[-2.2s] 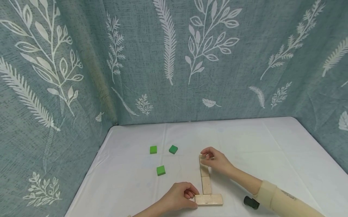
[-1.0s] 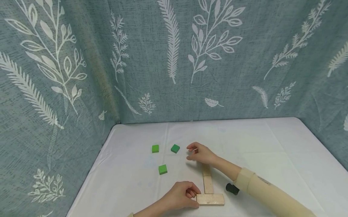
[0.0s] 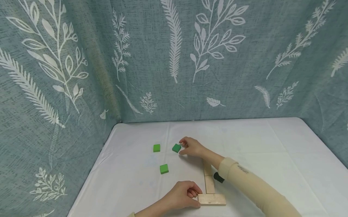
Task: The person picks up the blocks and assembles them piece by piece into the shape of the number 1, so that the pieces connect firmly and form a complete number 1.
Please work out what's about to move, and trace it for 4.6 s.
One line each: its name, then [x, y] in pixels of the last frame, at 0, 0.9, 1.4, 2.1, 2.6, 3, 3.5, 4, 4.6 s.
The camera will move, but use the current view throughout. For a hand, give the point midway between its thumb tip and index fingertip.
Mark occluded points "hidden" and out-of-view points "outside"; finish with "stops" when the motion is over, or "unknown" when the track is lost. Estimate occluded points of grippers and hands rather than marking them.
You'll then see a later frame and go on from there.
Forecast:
dark green square block: [177, 148] [176, 148] [177, 148] [180, 148] [187, 146] [191, 145] [197, 145] [203, 146] [205, 148]
right hand: [173, 147] [170, 147] [170, 147] [174, 146] [180, 145] [184, 143] [190, 143] [195, 144] [198, 146]

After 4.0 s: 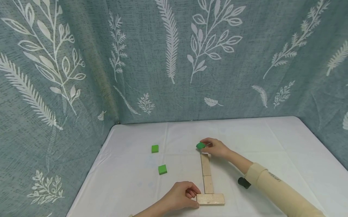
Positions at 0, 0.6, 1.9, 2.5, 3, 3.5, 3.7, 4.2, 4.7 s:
left hand: [192, 197] [192, 197] [192, 197] [192, 197] [192, 197] [192, 196] [191, 194] [186, 180] [172, 161]

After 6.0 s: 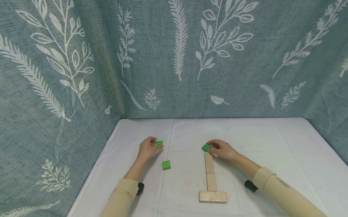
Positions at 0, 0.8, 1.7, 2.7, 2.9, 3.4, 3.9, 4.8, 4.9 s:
light green square block: [159, 144] [159, 144] [159, 144] [163, 143] [166, 144] [173, 144] [180, 146] [192, 148] [194, 149]
left hand: [153, 141] [153, 143] [153, 142] [157, 142] [160, 142] [166, 142] [173, 144] [186, 146] [188, 147]

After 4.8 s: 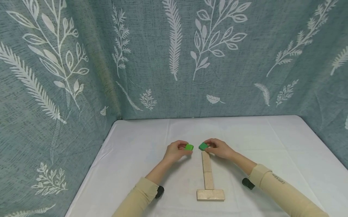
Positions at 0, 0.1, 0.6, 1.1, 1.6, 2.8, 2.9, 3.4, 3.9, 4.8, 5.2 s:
light green square block: [189, 148] [191, 148] [194, 150] stops
left hand: [183, 146] [184, 146] [188, 148] [189, 148] [190, 148] [190, 147] [190, 147] [190, 146] [188, 144] [182, 143] [175, 144]

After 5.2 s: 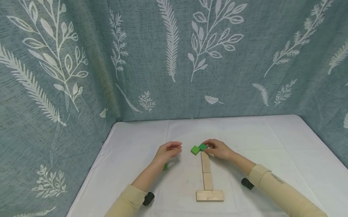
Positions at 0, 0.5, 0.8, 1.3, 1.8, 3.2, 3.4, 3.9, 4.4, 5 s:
light green square block: [165, 167] [165, 167] [165, 167] [165, 167] [163, 165] [168, 162] [170, 161] [177, 157] [184, 153] [187, 151]
left hand: [174, 145] [167, 149] [163, 153] [160, 158] [159, 163] [164, 161] [165, 160] [171, 155] [178, 151] [181, 149]

